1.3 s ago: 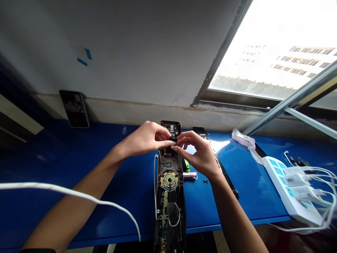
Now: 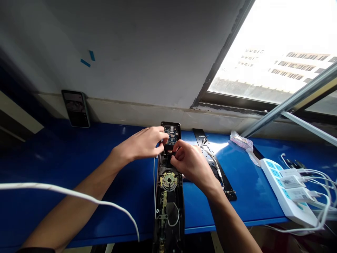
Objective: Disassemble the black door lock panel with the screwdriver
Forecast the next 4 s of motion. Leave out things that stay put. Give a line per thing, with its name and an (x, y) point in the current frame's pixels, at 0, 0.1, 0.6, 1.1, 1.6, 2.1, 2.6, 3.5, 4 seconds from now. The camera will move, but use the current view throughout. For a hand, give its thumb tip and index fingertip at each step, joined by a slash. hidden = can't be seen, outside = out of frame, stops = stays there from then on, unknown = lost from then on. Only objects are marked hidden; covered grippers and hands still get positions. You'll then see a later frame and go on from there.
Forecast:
thin white lock cable: (155, 186) (155, 186) (155, 186) (155, 186) (155, 186) (155, 186) (152, 183) (157, 169) (157, 169)
left hand: (161, 144)/(162, 148) (161, 145)/(162, 149) (162, 145)/(161, 150) (168, 143)/(170, 145) (163, 140)/(170, 142) (150, 148)/(150, 147) (153, 157)/(157, 150) (166, 144)/(168, 136) (162, 144)/(161, 139)
right hand: (175, 158)/(174, 155) (176, 158)/(174, 155) (173, 159)/(173, 156) (179, 154)/(179, 152) (176, 147)/(177, 144) (171, 135)/(168, 133) (172, 141)/(169, 140) (173, 144)/(174, 137) (172, 144)/(170, 139)

